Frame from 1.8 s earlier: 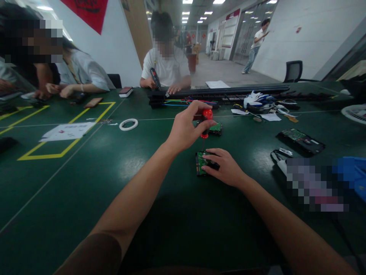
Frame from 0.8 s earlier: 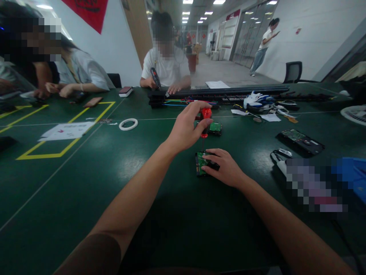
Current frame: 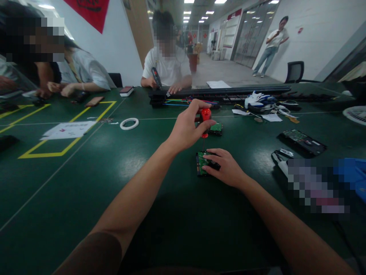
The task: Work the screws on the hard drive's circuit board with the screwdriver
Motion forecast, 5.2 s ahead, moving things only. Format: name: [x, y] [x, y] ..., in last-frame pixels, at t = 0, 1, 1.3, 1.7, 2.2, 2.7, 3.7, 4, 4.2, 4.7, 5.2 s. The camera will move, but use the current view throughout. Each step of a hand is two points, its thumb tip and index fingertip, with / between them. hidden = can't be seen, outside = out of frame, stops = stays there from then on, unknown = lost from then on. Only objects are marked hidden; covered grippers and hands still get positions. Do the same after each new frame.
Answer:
left hand: [212, 122]/[212, 108] [212, 122]/[211, 108] [206, 118]/[211, 105] [206, 118]/[217, 106] [208, 118]/[214, 107] [210, 119]/[209, 108] [206, 116]/[211, 108] [205, 116]/[211, 107] [205, 116]/[211, 107] [211, 119]/[210, 99] [207, 115]/[211, 107]
right hand: [205, 167]/[203, 158] [205, 167]/[203, 158] [204, 167]/[204, 157] [205, 167]/[204, 157] [204, 168]/[208, 161] [205, 167]/[210, 163] [205, 167]/[214, 168] [205, 168]/[214, 167] [205, 167]/[215, 168] [205, 167]/[214, 168] [205, 167]/[211, 163]

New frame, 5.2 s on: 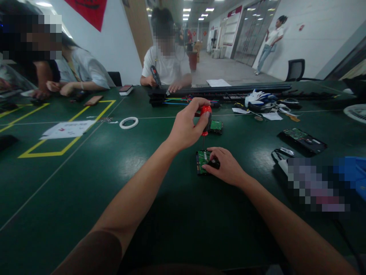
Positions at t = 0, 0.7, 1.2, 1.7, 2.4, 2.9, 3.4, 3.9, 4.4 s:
left hand: [207, 113]/[212, 105] [209, 113]/[212, 107] [212, 118]/[206, 105] [210, 114]/[209, 106] [212, 117]/[210, 107] [207, 115]/[210, 106] [212, 117]/[212, 108] [210, 116]/[220, 107] [211, 115]/[213, 109]

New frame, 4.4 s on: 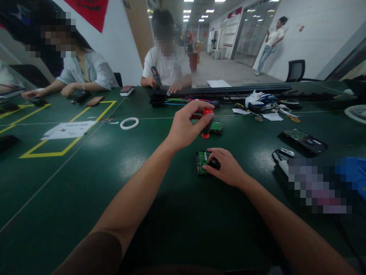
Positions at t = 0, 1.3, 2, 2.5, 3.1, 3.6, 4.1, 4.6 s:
left hand: [212, 116]/[214, 109] [218, 106]/[206, 117] [210, 99]/[209, 116] [213, 105]/[204, 116] [212, 106]/[211, 111] [211, 108]/[206, 113] [204, 102]/[206, 114] [210, 102]/[206, 117]

